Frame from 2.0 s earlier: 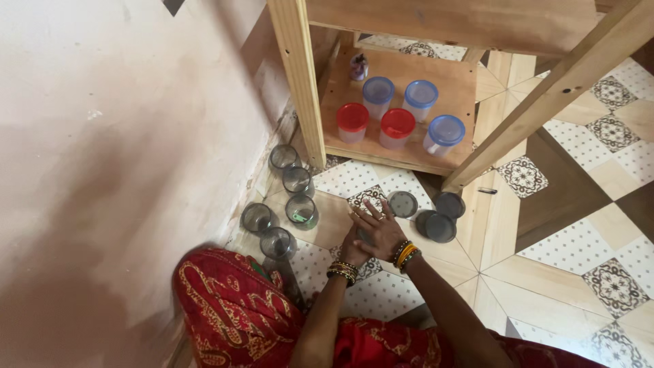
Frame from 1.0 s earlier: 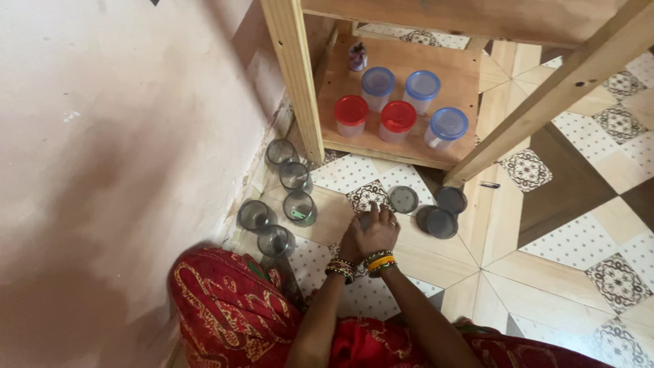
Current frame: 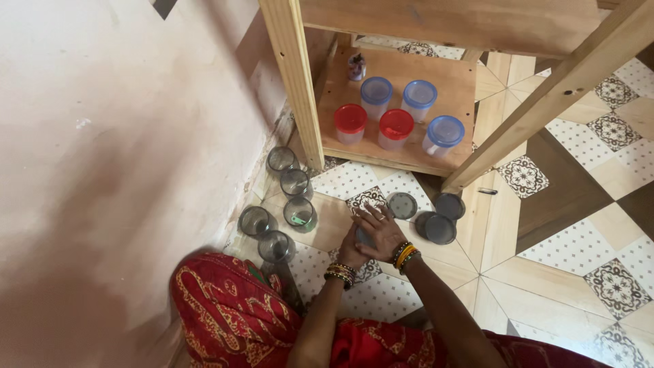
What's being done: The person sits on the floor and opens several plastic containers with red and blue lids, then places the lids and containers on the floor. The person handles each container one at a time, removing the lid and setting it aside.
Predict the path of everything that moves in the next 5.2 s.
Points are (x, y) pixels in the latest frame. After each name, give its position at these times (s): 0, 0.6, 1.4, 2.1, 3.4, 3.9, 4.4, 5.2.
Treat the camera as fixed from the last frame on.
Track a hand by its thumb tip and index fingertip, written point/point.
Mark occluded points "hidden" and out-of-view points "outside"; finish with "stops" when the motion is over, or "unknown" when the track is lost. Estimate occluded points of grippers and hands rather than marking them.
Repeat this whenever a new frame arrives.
left hand: (378, 244)/(365, 217) (378, 241)/(365, 215) (379, 247)/(362, 216) (361, 229)/(364, 217) (372, 238)/(362, 216) (375, 243)/(362, 220) stops
right hand: (357, 248)/(354, 215) (356, 244)/(357, 215) (357, 248)/(354, 216) (355, 250)/(352, 220) (354, 245)/(355, 222) (353, 234)/(367, 213) (349, 231)/(369, 203) (358, 225)/(371, 208)

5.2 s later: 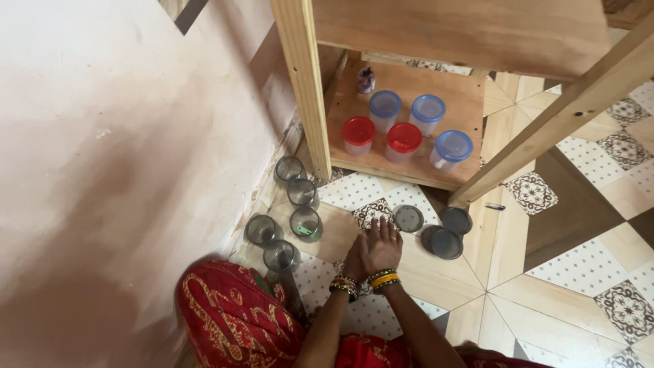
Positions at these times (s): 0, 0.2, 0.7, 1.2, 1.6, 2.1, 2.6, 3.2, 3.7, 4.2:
left hand: (382, 251)/(372, 230) (379, 253)/(366, 228) (383, 252)/(373, 227) (383, 260)/(365, 228) (384, 262)/(370, 231) (383, 251)/(373, 226) (381, 253)/(366, 225) (381, 255)/(365, 227) (384, 261)/(362, 224) (361, 234)/(370, 226)
right hand: (362, 234)/(375, 218) (357, 251)/(353, 229) (358, 238)/(373, 217) (362, 232)/(373, 211) (359, 250)/(358, 227) (357, 238)/(375, 215) (353, 240)/(368, 211) (359, 258)/(356, 224) (360, 256)/(354, 229) (358, 240)/(368, 221)

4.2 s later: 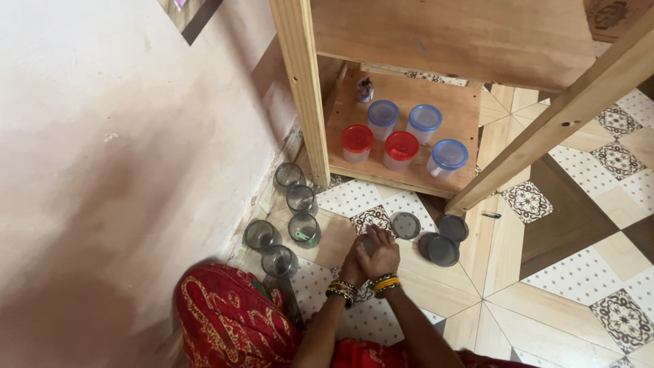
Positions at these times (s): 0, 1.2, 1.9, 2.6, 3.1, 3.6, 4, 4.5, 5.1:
smoky grey plastic jar: (367, 249) hidden hidden hidden (370, 248) (336, 210) (321, 204) (324, 196) (324, 196)
grey round lid: (371, 245) (372, 250) (371, 251) (371, 243) (422, 239) stops
clear container with red lid: (401, 149) (401, 149) (401, 149) (401, 149) (401, 149) (401, 149) (401, 149) (401, 149) (396, 177)
grey round lid: (406, 226) (406, 226) (406, 226) (406, 226) (406, 226) (406, 226) (414, 231) (433, 236) (433, 236)
dark grey round lid: (442, 251) (442, 251) (442, 251) (442, 251) (442, 251) (442, 251) (448, 257) (458, 263) (458, 263)
left hand: (361, 239)/(370, 231) (383, 263)/(363, 232) (382, 263)/(365, 233) (379, 255)/(370, 231) (391, 264)/(354, 232) (352, 213)/(313, 222) (336, 205)/(319, 223) (379, 183)/(375, 174) (391, 202)/(376, 183)
right hand: (358, 245)/(368, 226) (362, 234)/(372, 216) (362, 236)/(368, 217) (352, 248)/(371, 223) (424, 222)/(417, 212) (415, 226)/(413, 218) (392, 256)/(397, 232) (405, 184)/(415, 165) (380, 191)/(393, 170)

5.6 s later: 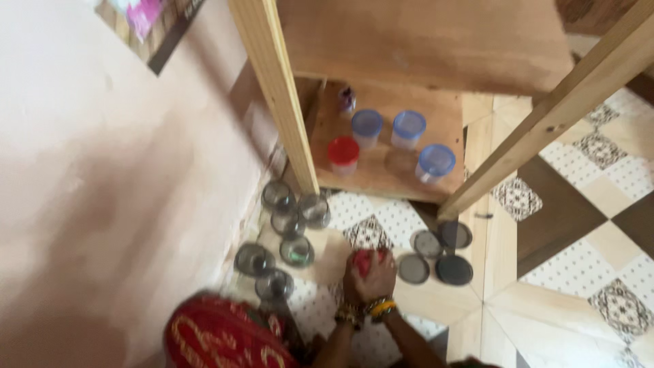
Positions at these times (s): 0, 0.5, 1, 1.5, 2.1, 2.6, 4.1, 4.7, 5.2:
left hand: (367, 265)/(362, 250) (376, 269)/(360, 245) (355, 258)/(361, 247) (374, 268)/(357, 245) (374, 265)/(365, 248) (376, 269)/(368, 253) (370, 264)/(362, 247) (375, 266)/(366, 248) (371, 262)/(364, 245)
right hand: (352, 268)/(373, 251) (351, 270)/(363, 243) (347, 261)/(369, 246) (345, 266)/(354, 235) (349, 275)/(344, 242) (356, 278)/(348, 249) (352, 281)/(353, 245) (361, 280)/(351, 252) (349, 266)/(365, 241)

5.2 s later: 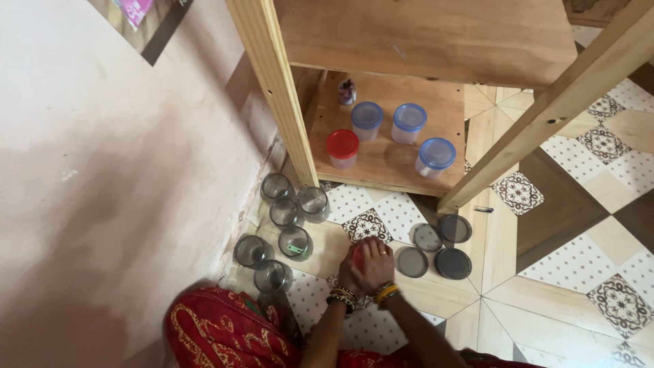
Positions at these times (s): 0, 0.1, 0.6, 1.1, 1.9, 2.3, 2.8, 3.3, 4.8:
left hand: (371, 258)/(363, 242) (349, 243)/(366, 241) (365, 254)/(359, 240) (369, 256)/(359, 239) (369, 252)/(359, 236) (369, 249)/(360, 233) (353, 245)/(363, 236) stops

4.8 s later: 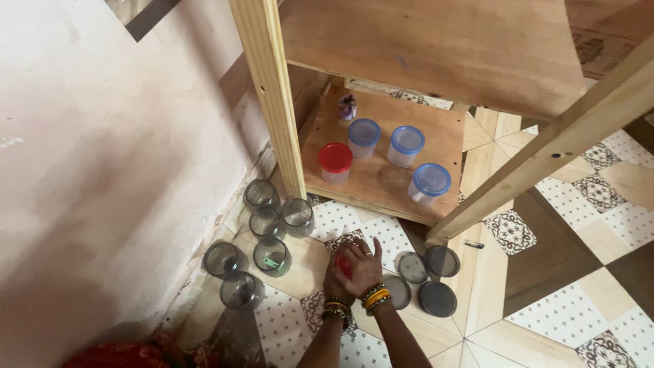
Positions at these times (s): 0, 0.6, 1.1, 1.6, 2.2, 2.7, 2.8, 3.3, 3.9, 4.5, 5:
left hand: (347, 262)/(348, 247) (338, 258)/(347, 247) (330, 254)/(345, 245) (347, 262)/(339, 248) (345, 259)/(342, 247) (333, 258)/(343, 247) (339, 257)/(344, 245) (358, 263)/(343, 248) (357, 267)/(339, 244) (351, 259)/(340, 241) (345, 254)/(335, 238)
right hand: (333, 271)/(343, 247) (333, 270)/(339, 253) (329, 255)/(354, 238) (330, 256)/(356, 236) (334, 273)/(342, 241) (336, 273)/(336, 252) (334, 269)/(339, 242) (335, 266)/(345, 242) (333, 272)/(337, 247) (331, 263)/(355, 240) (327, 260)/(348, 234)

